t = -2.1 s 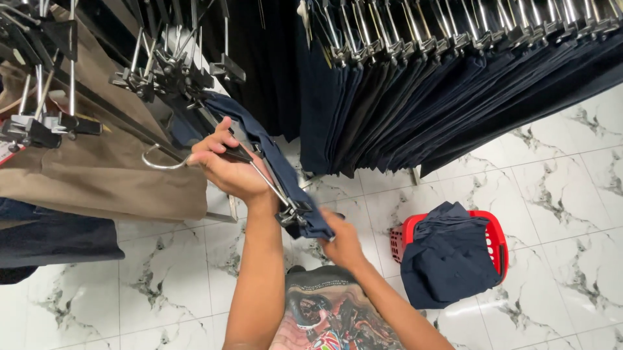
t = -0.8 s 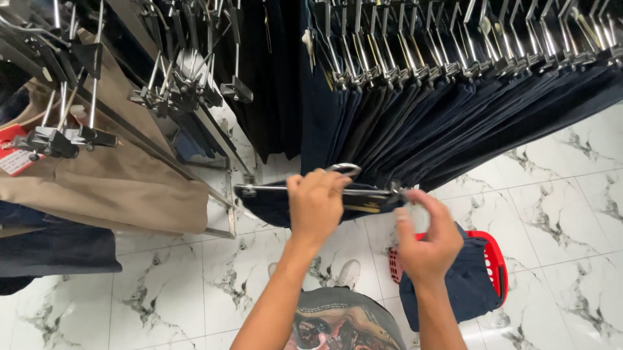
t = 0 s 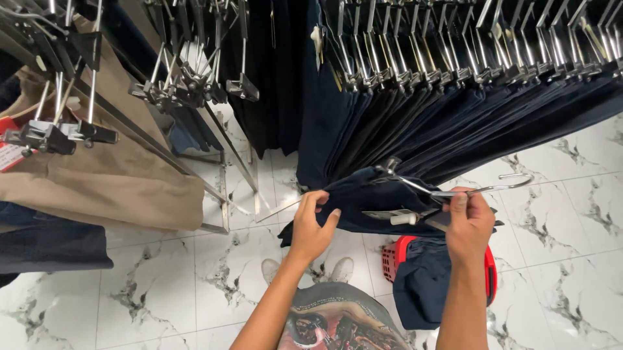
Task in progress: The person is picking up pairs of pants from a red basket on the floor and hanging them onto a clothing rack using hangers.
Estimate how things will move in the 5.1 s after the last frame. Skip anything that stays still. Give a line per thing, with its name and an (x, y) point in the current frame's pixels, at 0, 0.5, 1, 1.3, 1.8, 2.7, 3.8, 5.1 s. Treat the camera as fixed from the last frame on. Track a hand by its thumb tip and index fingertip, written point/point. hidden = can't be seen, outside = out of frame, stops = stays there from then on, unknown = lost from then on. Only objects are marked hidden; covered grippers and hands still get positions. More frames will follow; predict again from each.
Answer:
navy pants on a clip hanger: (380, 199) (382, 201) (385, 206) (386, 216) (385, 219) (381, 199) (374, 209) (369, 210)
left hand: (337, 211)/(329, 198) (332, 208)/(323, 201) (346, 230)/(340, 214) (328, 222)/(329, 215) (340, 249)/(330, 255) (327, 233)/(309, 210) (326, 234)/(327, 231) (326, 231)/(320, 211)
right hand: (461, 190)/(449, 196) (476, 192)/(457, 198) (482, 199)/(462, 203) (497, 210)/(478, 211) (469, 208)/(456, 209) (486, 184)/(473, 188) (467, 198)/(449, 199) (479, 201)/(462, 201)

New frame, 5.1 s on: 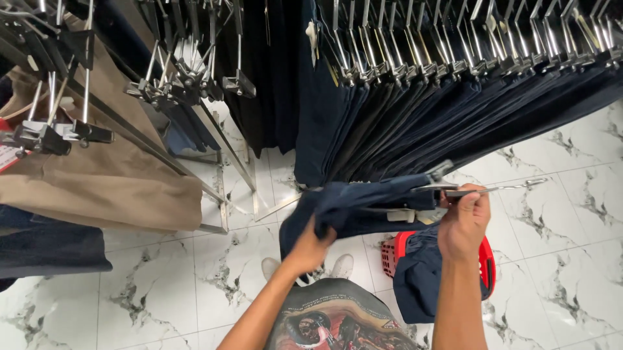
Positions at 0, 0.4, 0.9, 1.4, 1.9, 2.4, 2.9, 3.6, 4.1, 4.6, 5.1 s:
navy pants on a clip hanger: (370, 206) (369, 202) (376, 198) (363, 196) (341, 208) (361, 206) (358, 214) (343, 214) (371, 217) (407, 211) (393, 219)
left hand: (327, 228)/(321, 209) (326, 234)/(325, 219) (318, 224)/(312, 225) (303, 194)/(300, 184) (294, 206)/(287, 197) (292, 244)/(293, 236) (277, 238)/(282, 235) (283, 230)/(289, 225) (324, 241)/(292, 202) (337, 228)/(321, 198) (368, 241)/(354, 208)
right hand: (480, 193)/(463, 194) (473, 191)/(457, 191) (465, 186)/(448, 188) (450, 182)/(435, 184) (376, 213)/(367, 198) (381, 196)/(375, 177) (399, 204)/(397, 185) (380, 200)/(376, 183) (397, 210)/(390, 193) (456, 207)/(452, 188) (443, 217)/(439, 193)

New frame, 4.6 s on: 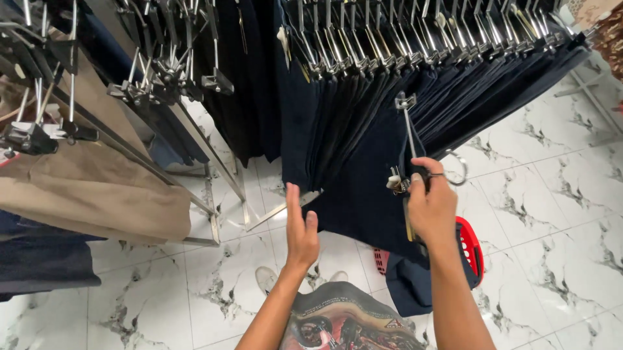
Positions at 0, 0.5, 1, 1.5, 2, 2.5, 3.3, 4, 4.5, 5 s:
navy pants on a clip hanger: (375, 190) (365, 200) (358, 206) (375, 199) (351, 207) (359, 198) (328, 190) (327, 198) (322, 204) (319, 202)
left hand: (313, 213)/(298, 187) (346, 226)/(331, 198) (335, 231)/(309, 185) (326, 225)/(308, 194) (355, 232)/(345, 208) (319, 230)/(314, 195) (345, 202)/(332, 174) (353, 208)/(344, 174) (369, 206)/(354, 171) (329, 195)/(327, 168)
right hand: (416, 180)/(412, 164) (403, 189)/(399, 169) (377, 197)/(370, 177) (421, 189)/(423, 170) (377, 200)/(370, 178) (375, 198)/(369, 175) (348, 226)/(332, 198) (338, 205)/(340, 198) (352, 196)/(347, 189) (361, 195)/(357, 188)

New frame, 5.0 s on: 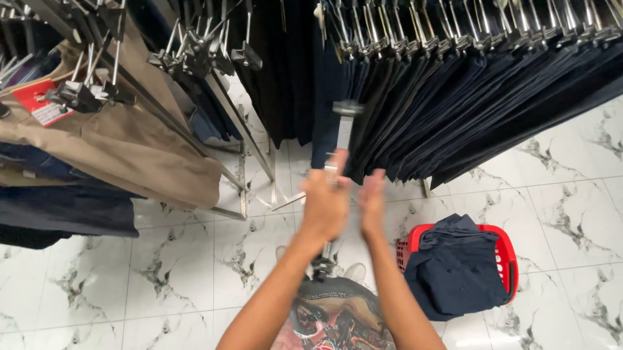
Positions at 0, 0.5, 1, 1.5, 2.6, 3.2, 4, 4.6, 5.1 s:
navy pants on a clip hanger: (333, 185) (313, 201) (318, 193) (329, 187) (326, 189) (313, 192) (306, 199) (315, 201) (319, 192)
left hand: (342, 178)/(347, 152) (292, 173)/(301, 148) (303, 168)/(315, 144) (324, 162)/(345, 140) (333, 184)/(334, 145) (321, 165)/(302, 163) (257, 182)/(255, 177) (317, 186)/(303, 178) (349, 201)/(345, 195)
right hand: (385, 185)/(383, 178) (395, 185)/(397, 184) (363, 194)/(368, 190) (344, 198)/(356, 188) (358, 211)/(340, 195) (379, 203)/(401, 201) (364, 221)/(366, 200) (383, 229)/(393, 210) (370, 187)/(359, 175)

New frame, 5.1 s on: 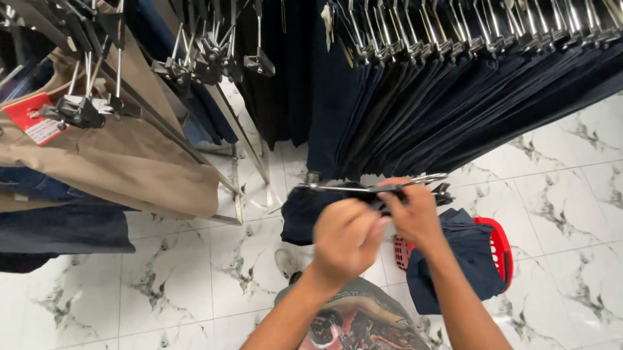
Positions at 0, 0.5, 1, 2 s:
navy pants on a clip hanger: (336, 202) (369, 185) (344, 181) (320, 134)
left hand: (379, 214)/(374, 208) (313, 217)/(317, 213) (297, 203)/(297, 187) (280, 183)/(287, 176)
right hand: (388, 195)/(377, 184) (415, 161)/(419, 156) (409, 148)/(413, 145) (336, 104)/(336, 94)

